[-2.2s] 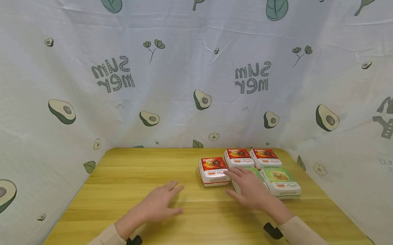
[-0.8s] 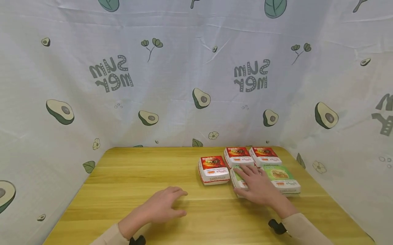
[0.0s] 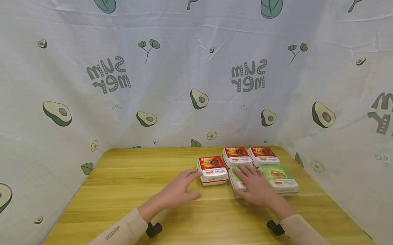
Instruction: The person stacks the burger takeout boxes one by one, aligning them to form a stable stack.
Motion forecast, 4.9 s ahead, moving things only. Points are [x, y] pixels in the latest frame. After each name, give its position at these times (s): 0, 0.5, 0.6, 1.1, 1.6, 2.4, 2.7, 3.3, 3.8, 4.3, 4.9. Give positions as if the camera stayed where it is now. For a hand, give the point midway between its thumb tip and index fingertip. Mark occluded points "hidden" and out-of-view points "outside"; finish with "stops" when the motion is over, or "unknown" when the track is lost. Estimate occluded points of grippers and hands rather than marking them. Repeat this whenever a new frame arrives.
red and white burger box: [212, 170] [212, 170] [212, 170] [213, 170] [213, 171] [210, 172] [206, 173] [199, 176] [193, 178] [190, 177] [189, 176]
left hand: [209, 184] [216, 170] [217, 170] [220, 170] [222, 170] [217, 173] [214, 175] [206, 177] [200, 179] [197, 177] [196, 177]

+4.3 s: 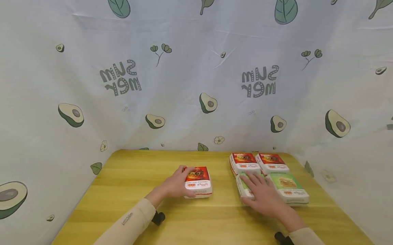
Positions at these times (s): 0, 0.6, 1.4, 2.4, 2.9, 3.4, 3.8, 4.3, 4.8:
green and white burger box: [254, 188] [254, 188] [254, 188] [252, 189] [252, 190] [250, 190] [247, 188] [244, 186] [240, 182]

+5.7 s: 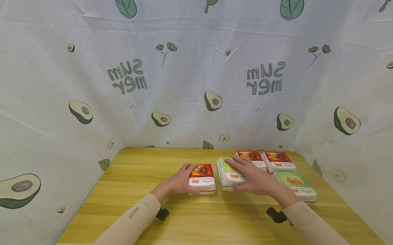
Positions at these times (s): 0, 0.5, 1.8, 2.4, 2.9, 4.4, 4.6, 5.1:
green and white burger box: [233, 173] [227, 171] [216, 168] [214, 169] [211, 169] [208, 170] stops
right hand: [236, 176] [230, 173] [218, 171] [217, 171] [214, 172] stops

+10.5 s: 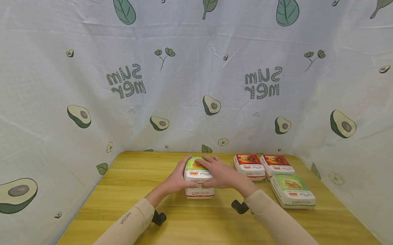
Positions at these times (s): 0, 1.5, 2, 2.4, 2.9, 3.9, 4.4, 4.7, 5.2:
right hand: [205, 175] [204, 176] [203, 177] [207, 174] [214, 174] [240, 174] [254, 179] [263, 179] [273, 181]

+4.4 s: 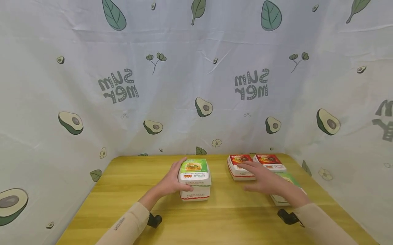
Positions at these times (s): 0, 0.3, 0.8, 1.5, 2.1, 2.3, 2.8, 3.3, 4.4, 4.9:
right hand: [248, 178] [256, 179] [266, 180] [276, 181] [281, 182] [283, 182] [286, 186] [288, 191] stops

